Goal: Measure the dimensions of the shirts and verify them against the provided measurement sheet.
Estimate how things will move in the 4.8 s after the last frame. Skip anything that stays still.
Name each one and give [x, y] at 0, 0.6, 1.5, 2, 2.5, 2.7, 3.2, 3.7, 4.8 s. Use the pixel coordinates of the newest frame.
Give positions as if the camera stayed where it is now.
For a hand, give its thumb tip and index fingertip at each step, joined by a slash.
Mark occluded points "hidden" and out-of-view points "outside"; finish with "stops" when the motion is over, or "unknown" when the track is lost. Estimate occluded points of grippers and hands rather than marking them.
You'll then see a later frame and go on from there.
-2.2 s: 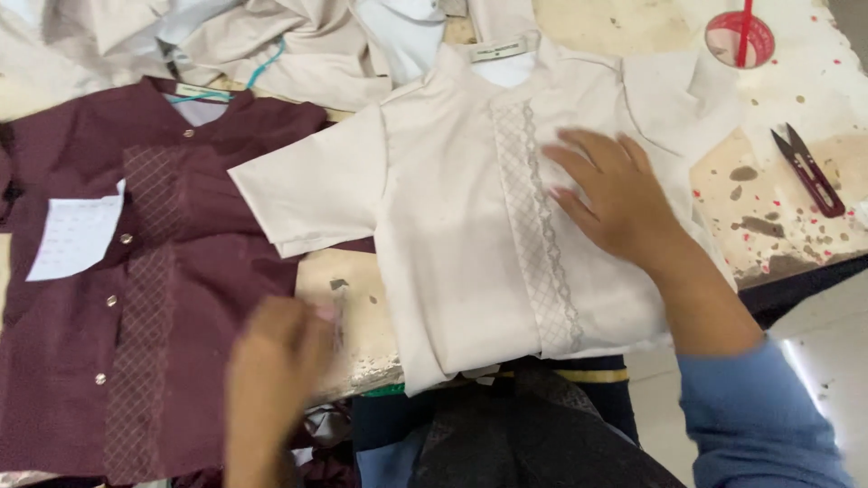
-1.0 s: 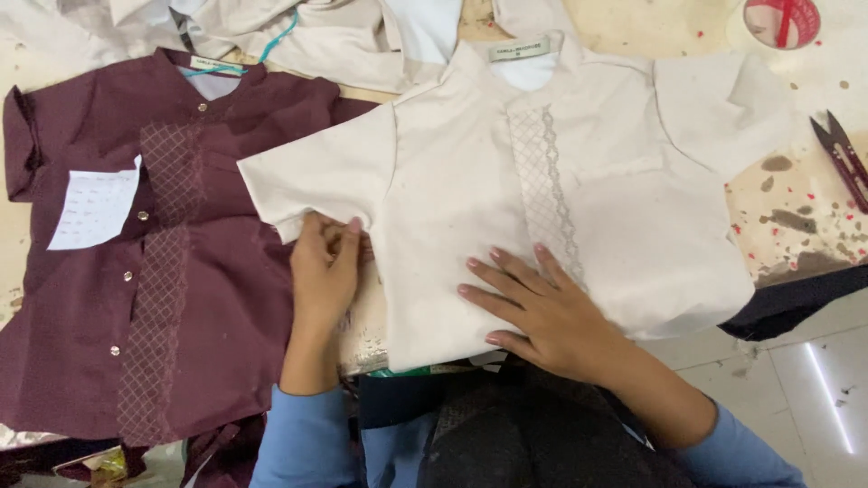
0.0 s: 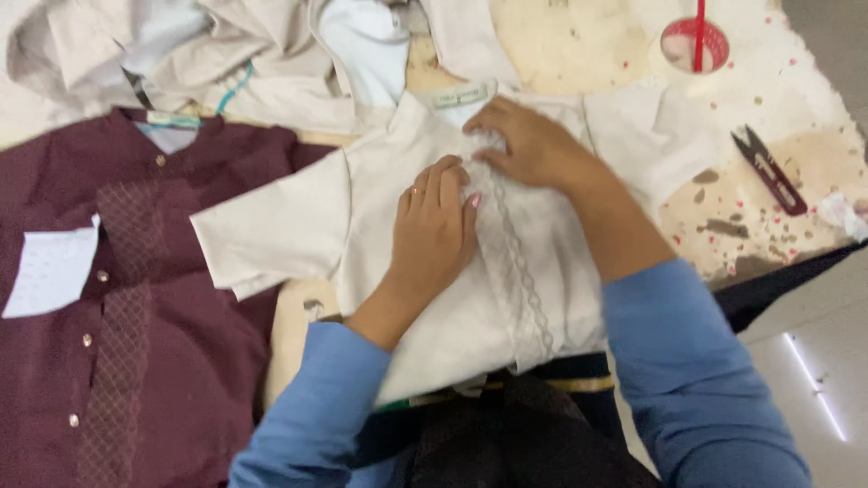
cream short-sleeved shirt: [491, 241] [498, 233] [500, 240] [494, 243] [512, 241] [511, 239] [516, 244] [516, 244] [520, 252]
left hand: [474, 204]/[460, 183] [495, 210]/[461, 164] [498, 203]/[478, 165] [500, 200]/[485, 162] [519, 204]/[495, 153] [520, 202]/[496, 150] [522, 203]/[497, 150] [524, 205]/[496, 154] [544, 208]/[493, 150]
right hand: [477, 156]/[474, 136] [484, 144]/[479, 125] [482, 141]/[479, 141] [498, 297]/[487, 265] [661, 110]/[653, 94] [676, 115]/[678, 99] [859, 83]/[846, 74] [683, 216]/[683, 187] [538, 376]/[522, 366]

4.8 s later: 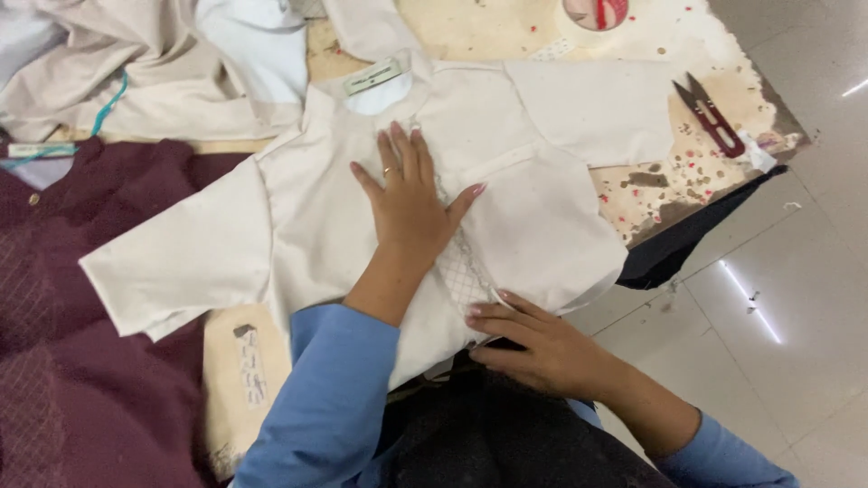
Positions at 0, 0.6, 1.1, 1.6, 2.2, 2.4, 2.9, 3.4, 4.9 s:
cream short-sleeved shirt: [458, 237] [458, 231] [457, 230] [406, 216] stops
multicolored measuring tape: [545, 352] [545, 352] [545, 352] [545, 352] [363, 388] [391, 402] [424, 406] [424, 412] [424, 419]
left hand: [477, 188]/[416, 136] [486, 188]/[417, 123] [488, 189]/[415, 124] [457, 170]/[392, 111] [333, 423]/[316, 412] [348, 459]/[339, 456] outside [110, 256]/[23, 253] [118, 263]/[31, 260]
right hand: [494, 358]/[477, 352] [600, 194]/[607, 207] [552, 201]/[564, 149] [484, 292]/[466, 240] [396, 411]/[358, 392] [349, 472]/[317, 436] [362, 471]/[367, 471] [351, 465]/[359, 465] [349, 464]/[366, 461]

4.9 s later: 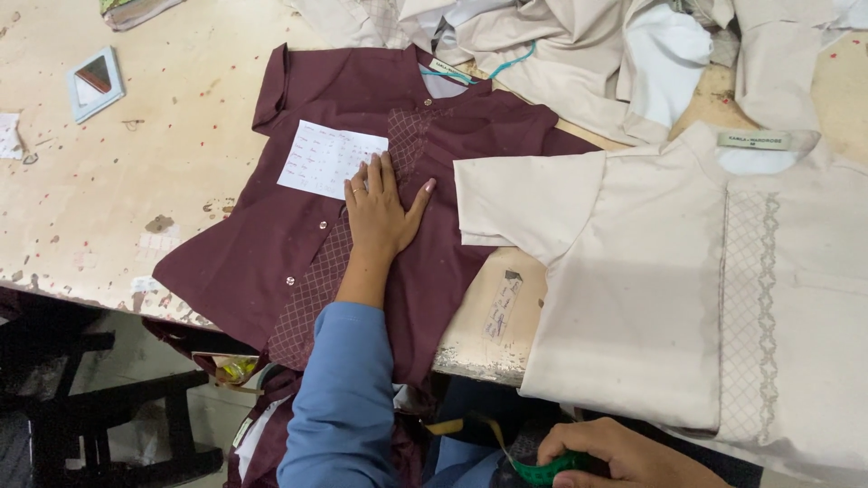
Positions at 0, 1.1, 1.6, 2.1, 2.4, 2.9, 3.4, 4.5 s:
cream short-sleeved shirt: [743, 296] [743, 296] [743, 296] [743, 296] [743, 296] [743, 296] [727, 287] [722, 300]
multicolored measuring tape: [540, 470] [545, 442] [551, 479] [567, 451] [591, 409] [583, 348] [588, 287] [548, 332]
left hand: [431, 186]/[383, 153] [540, 354]/[529, 258] [440, 439]/[432, 441] [439, 435]/[437, 431] [614, 409]/[615, 402] [534, 330]/[542, 323] [530, 266]/[515, 267] [520, 285]/[502, 271]
right hand: [548, 475]/[546, 481] [556, 456]/[534, 440] unknown

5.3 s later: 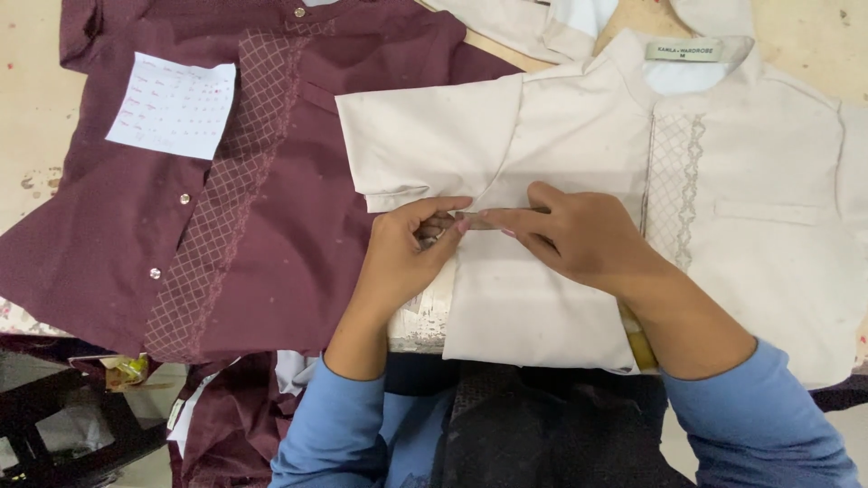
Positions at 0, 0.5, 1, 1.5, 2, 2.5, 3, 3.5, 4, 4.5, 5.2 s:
multicolored measuring tape: [491, 221] [489, 225] [482, 230] [483, 231] [484, 233] [498, 238] [508, 251] [506, 249] [499, 225] [684, 239] [710, 254]
left hand: [460, 227]/[470, 205] [467, 230]/[469, 205] [459, 234]/[466, 207] [459, 236]/[468, 209] [464, 239]/[450, 208] [466, 248]/[470, 245] [462, 264]/[467, 259] [463, 262]/[472, 238] [466, 237]/[472, 204] [458, 222]/[450, 193] [468, 221]/[445, 196]
right hand: [513, 227]/[492, 220] [511, 232]/[510, 233] [515, 239]/[508, 235] [512, 240]/[504, 234] [515, 244]/[506, 236] [532, 254]/[500, 234] [533, 264]/[505, 245] [534, 265]/[508, 248] [536, 241]/[507, 210] [839, 263]/[809, 243] outside

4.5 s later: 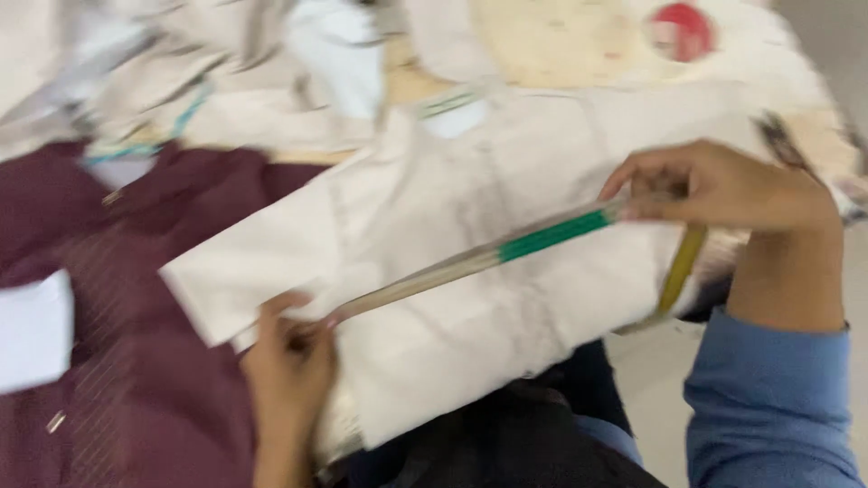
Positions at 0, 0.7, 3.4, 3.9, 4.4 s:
multicolored measuring tape: [509, 251] [541, 249] [576, 360] [394, 96] [382, 124]
left hand: [328, 325]/[305, 305] [337, 319]/[304, 309] [544, 397]/[558, 348] [414, 179]/[387, 146] [430, 177]/[387, 149]
right hand: [620, 216]/[599, 207] [695, 205]/[694, 203] unknown

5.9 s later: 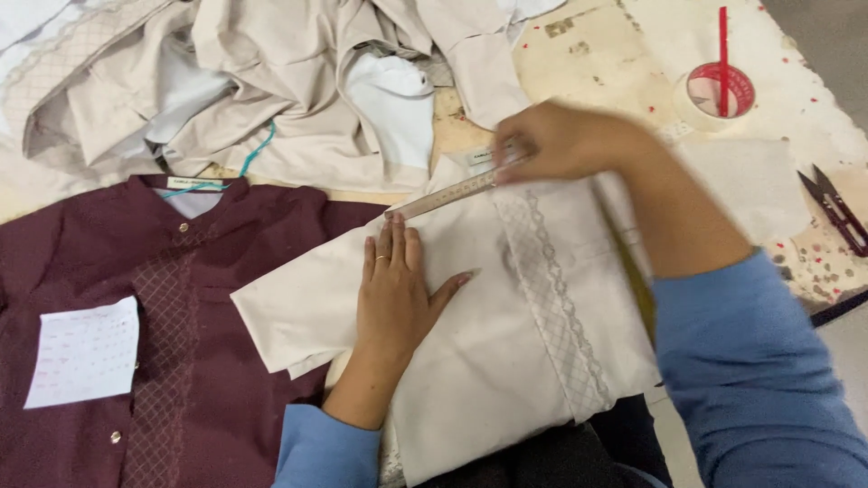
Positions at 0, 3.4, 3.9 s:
left hand: [472, 276]/[411, 228] [562, 277]/[534, 222] [563, 275]/[535, 220]

